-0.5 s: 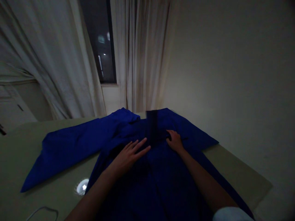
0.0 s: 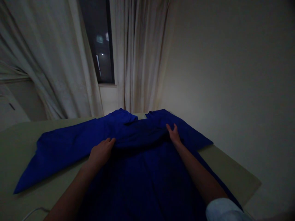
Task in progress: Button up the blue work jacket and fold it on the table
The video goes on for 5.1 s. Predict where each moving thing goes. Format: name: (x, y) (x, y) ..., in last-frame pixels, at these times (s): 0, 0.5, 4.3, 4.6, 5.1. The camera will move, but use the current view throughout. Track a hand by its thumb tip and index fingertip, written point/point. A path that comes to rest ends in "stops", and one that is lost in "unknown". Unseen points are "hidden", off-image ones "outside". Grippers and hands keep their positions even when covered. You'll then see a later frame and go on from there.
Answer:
dark blue work jacket: (150, 169) (148, 165) (182, 133) (184, 131) (186, 133)
left hand: (107, 147)/(115, 141) (108, 151)/(117, 138) (152, 189)/(152, 180) (100, 150)/(99, 142) (92, 151)/(98, 148)
right hand: (163, 126)/(164, 123) (167, 121)/(170, 116) (148, 131)/(147, 126) (171, 144)/(165, 138) (144, 134)/(144, 133)

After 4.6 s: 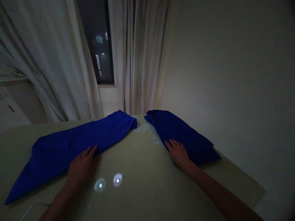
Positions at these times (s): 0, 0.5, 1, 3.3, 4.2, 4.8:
dark blue work jacket: (184, 136) (184, 144) stops
blue work jacket with green stripes and white logo: (69, 147) (66, 150) (69, 170) (132, 175) (129, 178) (127, 175)
left hand: (97, 156)/(96, 148) (88, 157)/(94, 154) (96, 158)/(93, 164) (99, 162)/(99, 153) (99, 168)/(98, 164) (99, 168)/(98, 163)
right hand: (171, 149)/(164, 142) (142, 139)/(143, 137) (135, 127)/(136, 124) (139, 117)/(141, 115) (167, 103)/(168, 101) (129, 126)/(127, 124)

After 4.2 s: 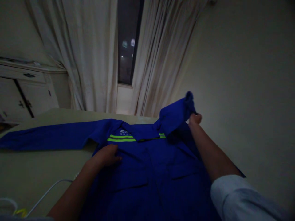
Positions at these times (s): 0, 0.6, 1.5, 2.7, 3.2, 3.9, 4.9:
blue work jacket with green stripes and white logo: (150, 173) (145, 171) (151, 177) (150, 175) (152, 179) (155, 180) (157, 179)
left hand: (119, 158)/(117, 154) (118, 158)/(117, 153) (108, 175)/(119, 151) (154, 160)/(153, 161) (156, 161)/(155, 160) (161, 167)/(154, 170) (168, 170)/(161, 173)
right hand: (188, 111)/(188, 110) (147, 126)/(145, 124) (152, 168)/(153, 159) (155, 165)/(155, 164) (156, 164)/(157, 163) (166, 205)/(166, 195) (167, 193)/(166, 193)

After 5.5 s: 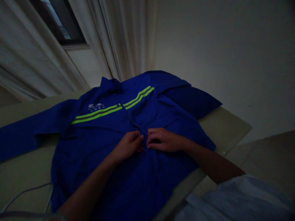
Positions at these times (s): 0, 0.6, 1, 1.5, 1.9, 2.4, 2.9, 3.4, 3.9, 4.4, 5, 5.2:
left hand: (148, 136)/(142, 142) (145, 146)/(143, 137) (148, 159)/(151, 151) (140, 141)/(143, 140) (136, 133)/(138, 131) (134, 132)/(136, 129) (134, 132)/(135, 123) (133, 131)/(135, 129) (133, 129)/(136, 125) (133, 129)/(133, 127) stops
right hand: (148, 148)/(147, 148) (149, 149)/(145, 140) (167, 116)/(162, 108) (151, 138)/(144, 135) (149, 135)/(142, 129) (144, 128)/(137, 129) (143, 128)/(136, 129) (143, 130)/(137, 130) (143, 130)/(136, 128) (143, 133)/(135, 128) stops

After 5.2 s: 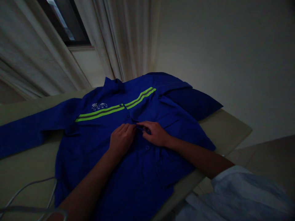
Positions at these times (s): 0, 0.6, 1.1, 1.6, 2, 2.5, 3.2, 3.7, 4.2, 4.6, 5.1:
right hand: (143, 133)/(135, 126) (141, 126)/(137, 126) (142, 127)/(136, 126) (141, 126)/(135, 126) (140, 128)/(136, 126) (138, 127)/(138, 126) (139, 129)/(137, 127) (139, 130)/(136, 127) stops

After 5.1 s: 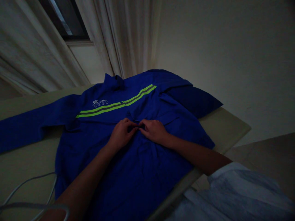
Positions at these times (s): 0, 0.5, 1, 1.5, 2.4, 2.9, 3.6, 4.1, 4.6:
right hand: (140, 129)/(139, 126) (140, 129)/(139, 127) (140, 128)/(139, 127) (141, 123)/(141, 123) (138, 124)/(137, 121) (137, 123)/(140, 123) (137, 124)/(141, 124) (138, 124)/(140, 122) (141, 124)/(140, 124)

